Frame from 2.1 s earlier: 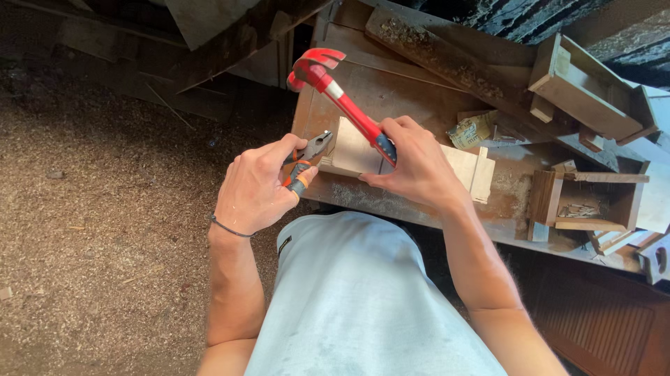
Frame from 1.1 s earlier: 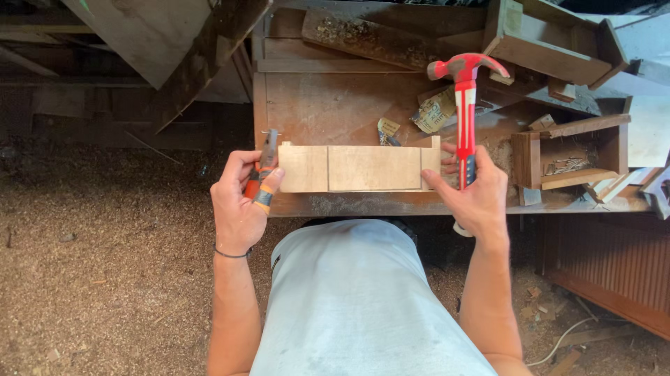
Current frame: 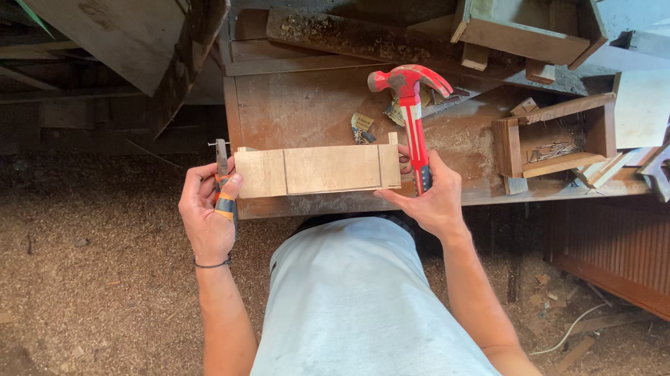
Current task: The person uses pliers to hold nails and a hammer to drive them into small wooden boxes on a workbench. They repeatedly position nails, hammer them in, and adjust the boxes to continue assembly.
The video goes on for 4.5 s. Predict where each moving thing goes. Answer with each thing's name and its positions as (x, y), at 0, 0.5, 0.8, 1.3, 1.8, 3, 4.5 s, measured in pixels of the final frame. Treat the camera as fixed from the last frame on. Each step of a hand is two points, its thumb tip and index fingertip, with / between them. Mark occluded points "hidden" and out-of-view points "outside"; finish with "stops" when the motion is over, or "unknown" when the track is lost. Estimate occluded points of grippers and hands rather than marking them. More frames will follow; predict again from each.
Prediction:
red claw hammer: (414, 127) (402, 107) (323, 124) (298, 127) (304, 134) (293, 137) (284, 127)
orange and grey pliers: (223, 178) (211, 192) (207, 195) (215, 193) (214, 188) (212, 174) (212, 171)
small pale plywood box: (317, 170) (313, 163) (311, 157) stops
small nail: (216, 144) (218, 158) (221, 165) (232, 167) (233, 165) (227, 149) (231, 149)
left hand: (238, 176)/(225, 168) (228, 194)/(209, 176) (224, 199)/(205, 180) (226, 204)/(216, 181) (221, 198)/(213, 177) (208, 182)/(206, 168) (218, 182)/(211, 162)
right hand: (375, 192)/(404, 146) (383, 170)/(398, 150) (336, 169)/(350, 164) (311, 166)/(328, 162) (318, 171)/(334, 166) (317, 174)/(321, 153) (313, 165)/(308, 129)

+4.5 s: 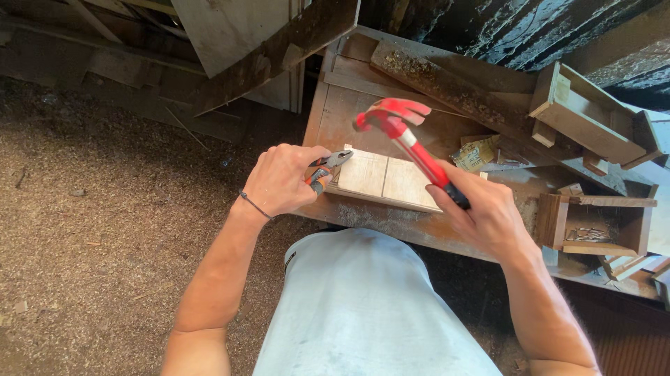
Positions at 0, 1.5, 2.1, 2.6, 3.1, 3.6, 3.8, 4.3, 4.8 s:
red claw hammer: (415, 148) (427, 147) (424, 151) (397, 154) (392, 159) (402, 156) (396, 162) (450, 128) (395, 170)
left hand: (326, 177)/(326, 158) (325, 179)/(326, 159) (325, 182)/(325, 162) (326, 181)/(322, 168) (329, 180)/(327, 164) (330, 178)/(322, 171) stops
right hand: (430, 188)/(436, 157) (435, 189)/(444, 162) (433, 194)/(441, 166) (411, 195)/(414, 170) (407, 195)/(407, 173) (419, 195)/(418, 168) (416, 199)/(414, 180) (450, 178)/(457, 152) (413, 205)/(409, 182)

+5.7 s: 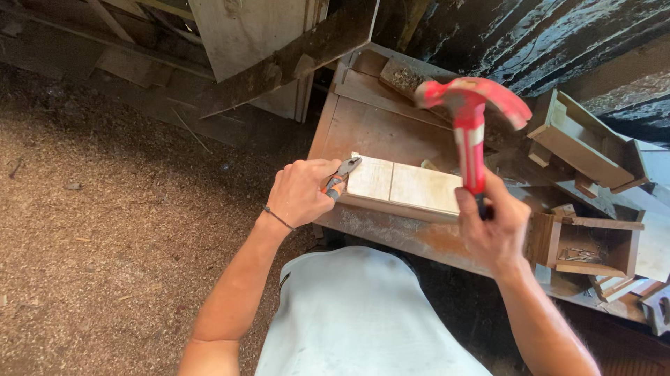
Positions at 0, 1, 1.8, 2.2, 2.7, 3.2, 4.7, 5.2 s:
red claw hammer: (470, 141) (400, 173) (453, 146) (429, 161) (409, 135) (400, 140) (392, 148) (483, 133)
left hand: (338, 182)/(337, 171) (340, 182)/(338, 169) (338, 183)/(339, 171) (338, 182)/(341, 162) (336, 184)/(333, 162) (348, 190)/(343, 157) (354, 198)/(353, 147) (354, 198)/(353, 144)
right hand: (459, 189)/(467, 169) (417, 205)/(412, 165) (449, 186)/(466, 151) (435, 197)/(430, 160) (402, 203)/(416, 163) (402, 199)/(407, 154) (398, 207)/(397, 158) (458, 202)/(475, 146)

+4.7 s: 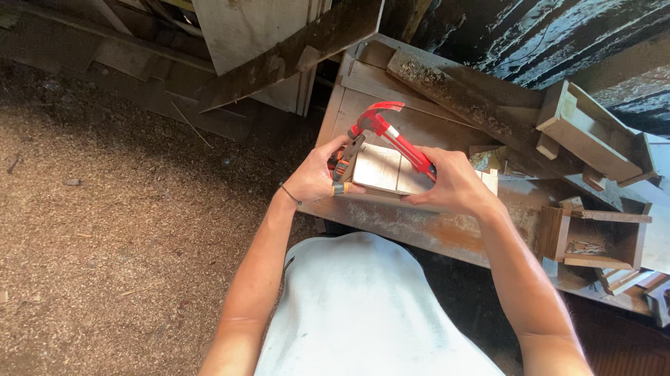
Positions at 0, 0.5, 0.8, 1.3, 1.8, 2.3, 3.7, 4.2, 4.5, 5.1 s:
red claw hammer: (401, 143) (493, 127) (504, 153) (496, 152) (486, 154) (489, 150) (491, 153) (493, 154) (510, 151) (429, 143)
orange and grey pliers: (344, 163) (344, 164) (344, 160) (344, 159) (343, 161) (345, 162) (344, 161) (346, 160) (338, 155) (332, 172)
left hand: (363, 193)/(361, 142) (363, 193)/(361, 139) (365, 190)/(364, 144) (364, 188)/(366, 141) (365, 189)/(366, 145) (367, 192)/(366, 148) (363, 193)/(365, 145) (365, 193)/(365, 146) (358, 190)/(356, 138) (334, 186)/(334, 160)
right hand: (406, 202)/(406, 153) (468, 197)/(485, 141) (475, 217)/(500, 162) (476, 210)/(490, 163) (475, 208)/(491, 162) (477, 207)/(489, 167) (478, 212)/(491, 169) (479, 210)/(490, 170) (487, 206)/(502, 163) (440, 170)/(454, 175)

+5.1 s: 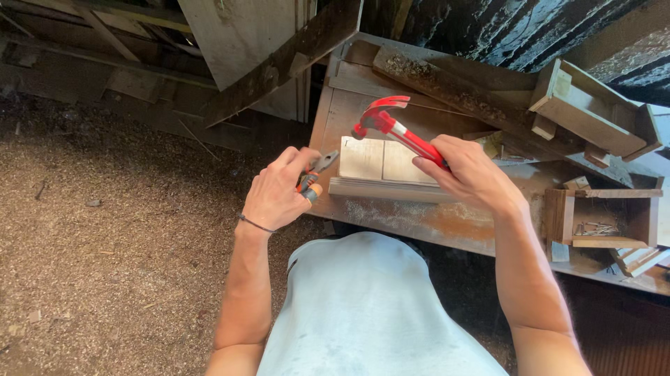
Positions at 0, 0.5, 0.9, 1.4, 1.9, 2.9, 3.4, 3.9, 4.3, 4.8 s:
red claw hammer: (405, 136) (392, 139) (394, 134) (398, 132) (399, 129) (395, 135) (396, 144) (441, 108) (429, 105) (392, 138)
orange and grey pliers: (313, 172) (299, 164) (314, 171) (329, 166) (327, 161) (327, 162) stops
left hand: (316, 186)/(314, 160) (299, 172)/(292, 153) (328, 190)/(303, 168) (339, 191)/(320, 157) (334, 183)/(321, 156) (334, 172)/(316, 152) (330, 170)/(316, 159) (328, 170)/(314, 161) (329, 171)/(316, 158) (328, 172)/(316, 155)
right hand: (417, 161)/(434, 164) (403, 163)/(420, 164) (404, 158)/(415, 164) (404, 155)/(410, 157) (403, 154)/(410, 161) (401, 159)/(411, 163) (406, 165)/(423, 167) (437, 140)/(444, 139) (432, 140)/(440, 142) (404, 154)/(420, 153)

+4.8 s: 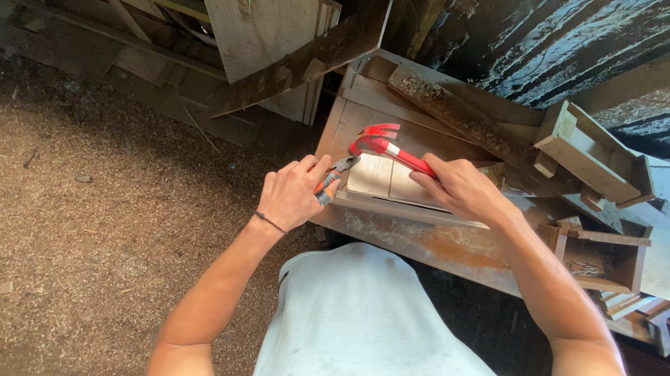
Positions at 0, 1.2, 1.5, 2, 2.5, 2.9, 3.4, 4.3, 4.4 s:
red claw hammer: (403, 157) (404, 156) (401, 159) (438, 129) (407, 147) (432, 143) (409, 148) (396, 169) (418, 149)
left hand: (336, 182)/(326, 163) (361, 184)/(324, 189) (362, 185)/(322, 189) (360, 186)/(321, 187) (361, 187)/(322, 187) (360, 190)/(322, 188) (360, 187)/(323, 188) (362, 186)/(325, 193) (360, 185)/(326, 195)
right hand: (413, 175)/(429, 176) (418, 176)/(432, 181) (416, 180)/(428, 179) (436, 160)/(440, 160) (422, 174)/(433, 183) (433, 168)/(438, 169) (424, 179)/(434, 188) (409, 189)/(418, 194) (426, 177)/(431, 180)

